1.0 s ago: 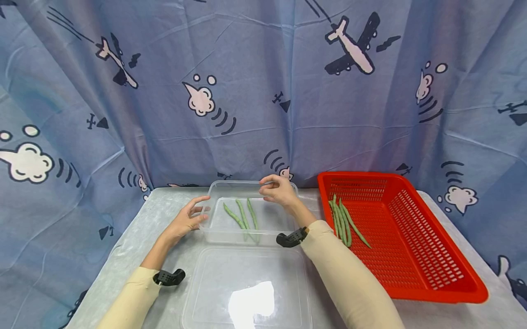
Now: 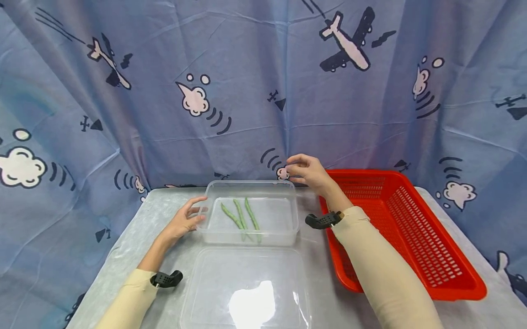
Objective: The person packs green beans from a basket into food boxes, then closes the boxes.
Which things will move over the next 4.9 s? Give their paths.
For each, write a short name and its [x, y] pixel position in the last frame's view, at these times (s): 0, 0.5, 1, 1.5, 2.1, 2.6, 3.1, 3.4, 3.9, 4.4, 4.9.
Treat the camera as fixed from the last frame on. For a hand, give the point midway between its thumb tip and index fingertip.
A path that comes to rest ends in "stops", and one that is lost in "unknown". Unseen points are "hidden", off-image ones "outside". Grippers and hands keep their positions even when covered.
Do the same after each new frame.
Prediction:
green bean: [338, 218] [338, 218] [338, 218] [338, 218] [338, 218] [338, 218] [339, 219] [339, 217] [340, 217] [342, 212] [344, 201]
right hand: [297, 166] [317, 163] [342, 164] [355, 175] [349, 194] [344, 201] [341, 204] [342, 203] [342, 202] [343, 196] [350, 185]

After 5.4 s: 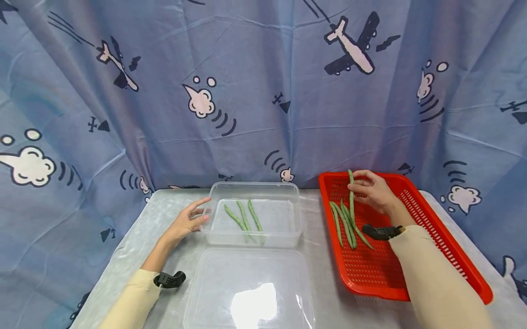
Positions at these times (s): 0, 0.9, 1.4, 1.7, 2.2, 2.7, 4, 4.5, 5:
green bean: [352, 198] [337, 186] [322, 183] [309, 182] [293, 187] [270, 197] [241, 216] stops
right hand: [359, 181] [344, 168] [329, 165] [317, 165] [299, 171] [277, 178] [259, 187] [281, 173] [306, 169]

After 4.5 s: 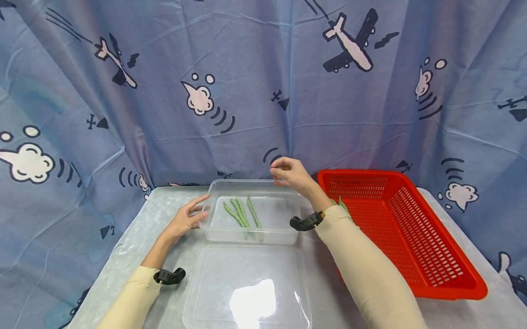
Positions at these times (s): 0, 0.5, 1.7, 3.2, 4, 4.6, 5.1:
right hand: [279, 170] [305, 166] [350, 175] [353, 208] stops

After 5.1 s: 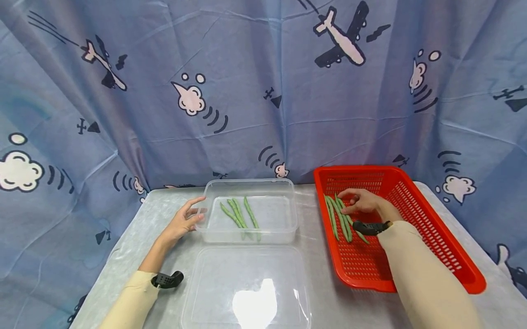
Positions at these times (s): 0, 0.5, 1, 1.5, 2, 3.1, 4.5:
green bean: [351, 220] [354, 224] [354, 224] [355, 218] [354, 214] [324, 188] [255, 199]
right hand: [349, 205] [353, 206] [352, 203] [355, 196] [356, 191] [331, 162] [262, 174]

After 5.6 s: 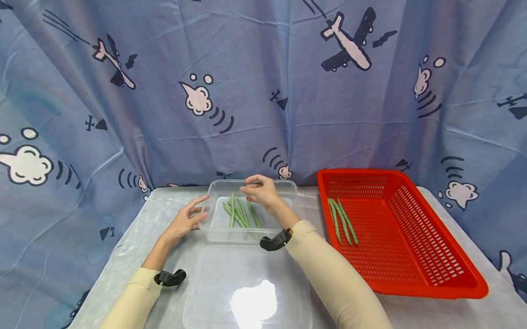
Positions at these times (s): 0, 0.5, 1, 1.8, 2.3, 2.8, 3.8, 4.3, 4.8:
right hand: [252, 186] [266, 171] [303, 160] [347, 171] [353, 189] [353, 199] [349, 207] [350, 208] [352, 201]

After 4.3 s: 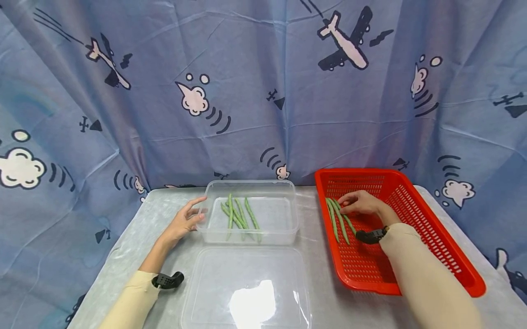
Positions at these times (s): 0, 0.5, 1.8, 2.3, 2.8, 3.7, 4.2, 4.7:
green bean: [348, 219] [349, 215] [339, 193] [341, 180] [321, 168] [274, 178] [251, 193] [241, 204]
right hand: [348, 208] [350, 201] [347, 177] [348, 164] [328, 152] [280, 163] [257, 177] [248, 192]

